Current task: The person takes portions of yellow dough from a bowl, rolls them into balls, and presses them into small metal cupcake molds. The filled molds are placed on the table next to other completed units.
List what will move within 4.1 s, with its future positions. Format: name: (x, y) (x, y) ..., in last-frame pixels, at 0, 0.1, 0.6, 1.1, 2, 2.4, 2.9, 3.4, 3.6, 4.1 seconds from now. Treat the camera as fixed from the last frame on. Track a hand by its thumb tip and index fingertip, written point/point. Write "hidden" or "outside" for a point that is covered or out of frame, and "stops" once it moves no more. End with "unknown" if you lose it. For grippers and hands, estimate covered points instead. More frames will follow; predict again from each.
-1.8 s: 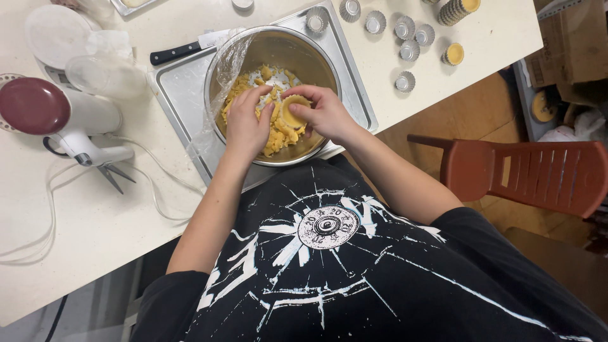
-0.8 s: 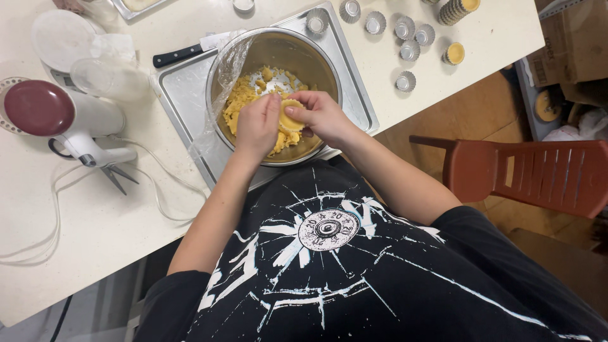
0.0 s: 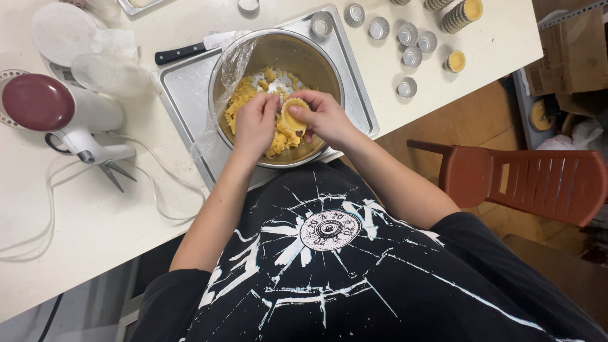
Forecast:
dough-lined fluted metal mold: (296, 114) (299, 113) (296, 116) (297, 116) (296, 123) (292, 123) (296, 131) (305, 127) (314, 127) (345, 130)
left hand: (276, 99)/(278, 105) (273, 97)/(271, 91) (280, 98)/(286, 116) (287, 104)/(282, 113) (289, 100)/(297, 93) (284, 105)/(278, 78) (298, 108)/(299, 85) (304, 103)/(310, 84) (314, 105)/(326, 91) (371, 98)/(378, 93)
right hand: (293, 109)/(288, 106) (293, 108)/(291, 100) (293, 108)/(284, 108) (292, 112)/(287, 109) (291, 117)/(289, 106) (294, 113)/(291, 109) (297, 118)/(292, 112) (316, 114)/(304, 111) (333, 116)/(321, 115) (370, 146)/(377, 110)

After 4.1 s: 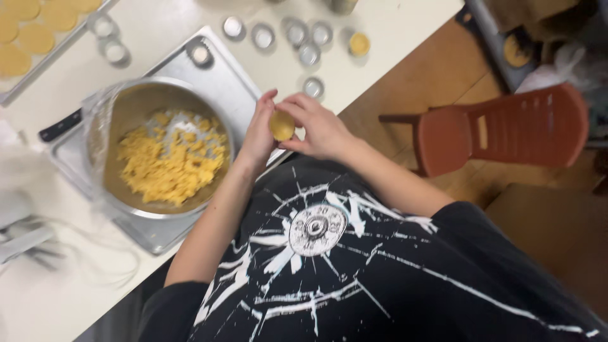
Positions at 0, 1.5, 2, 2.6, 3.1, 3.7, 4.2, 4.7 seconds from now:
dough-lined fluted metal mold: (281, 125) (337, 58) stops
portion of yellow dough: hidden hidden hidden (143, 165) (117, 184) (102, 173) (115, 188) (112, 181)
left hand: (268, 100)/(280, 89) (139, 192)/(154, 175) (76, 261)/(90, 240) (61, 227)/(80, 212) (123, 181)/(110, 169) (96, 161)/(118, 164) (76, 178)/(118, 155) (97, 171)/(113, 153)
right hand: (285, 148)/(279, 110) (242, 131)/(231, 116) (168, 206)/(161, 175) (124, 172)/(152, 177) (121, 149)/(108, 184) (101, 171)/(99, 153) (90, 187)/(97, 181) (82, 200)/(68, 187)

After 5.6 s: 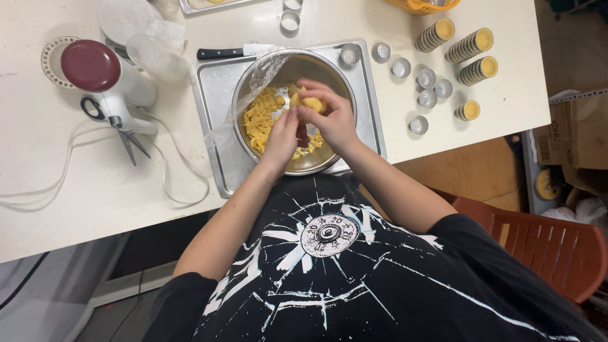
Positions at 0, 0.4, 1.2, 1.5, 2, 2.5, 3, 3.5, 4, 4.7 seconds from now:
portion of yellow dough: (310, 104) (321, 109) (352, 79) (315, 114) (322, 110) (338, 101) (306, 136) (311, 130) (284, 117) (291, 95)
left hand: (291, 110)/(304, 122) (297, 116)/(311, 137) (301, 133)/(300, 141) (308, 125)/(293, 100) (315, 148)/(305, 143) (280, 140)/(271, 126) (282, 105)/(317, 97) (306, 112)/(299, 89) (241, 92)/(258, 52) (262, 57)/(248, 10)
right hand: (300, 111)/(300, 99) (303, 105)/(304, 102) (333, 66)/(332, 85) (332, 78)/(309, 100) (312, 103)/(309, 110) (324, 102)/(329, 90) (312, 123)/(304, 135) (319, 117)/(319, 75) (295, 118)/(277, 62) (327, 58)/(275, 24)

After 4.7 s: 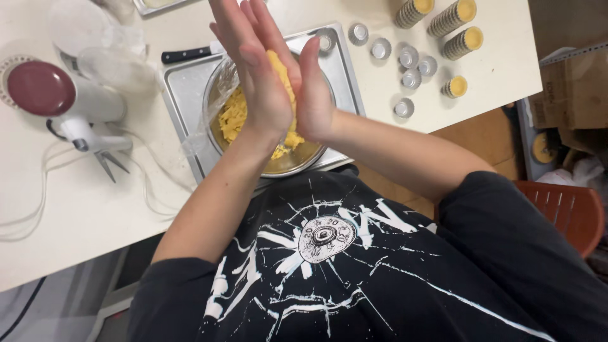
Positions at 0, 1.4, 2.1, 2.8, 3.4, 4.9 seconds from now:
small fluted metal mold: (403, 108) hidden (437, 125) (354, 94) (283, 102) (254, 88)
portion of yellow dough: (281, 85) (369, 120) (416, 130) (338, 98) (287, 104) (263, 92)
left hand: (248, 48)/outside (370, 111)/(365, 108) (398, 125)/(400, 118) (331, 97)/(334, 91) (279, 105)/(280, 98) (258, 91)/(258, 90)
right hand: (315, 43)/(258, 12) (378, 110)/(367, 105) (426, 127)/(422, 119) (349, 100)/(345, 86) (289, 108)/(290, 108) (273, 97)/(273, 84)

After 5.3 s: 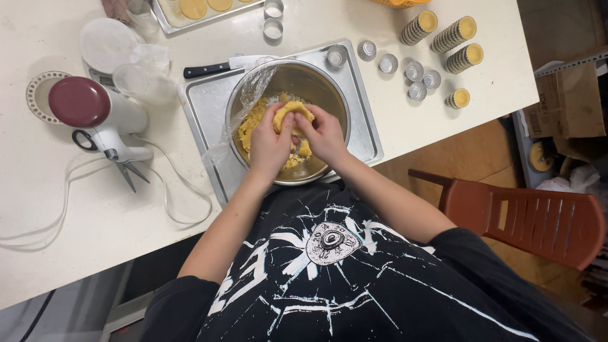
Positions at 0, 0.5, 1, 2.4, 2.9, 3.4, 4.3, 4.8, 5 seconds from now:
small fluted metal mold: (293, 119) (298, 125) (308, 127) (294, 121) (307, 125) (320, 112) (325, 118) (323, 124) (323, 123)
portion of yellow dough: (293, 115) (300, 124) (308, 126) (294, 119) (307, 123) (320, 110) (325, 116) (322, 122) (323, 121)
left hand: (288, 115)/(285, 108) (299, 131)/(288, 116) (285, 117)/(282, 105) (297, 123)/(293, 115) (305, 130)/(300, 116) (314, 121)/(308, 112) (320, 121)/(315, 113) (322, 131)/(314, 121) (318, 129)/(312, 120)
right hand: (298, 117)/(297, 108) (302, 133)/(297, 123) (305, 130)/(299, 118) (301, 120)/(294, 121) (308, 124)/(301, 119) (322, 113)/(317, 108) (322, 116)/(323, 120) (323, 122)/(322, 125) (324, 123)/(318, 119)

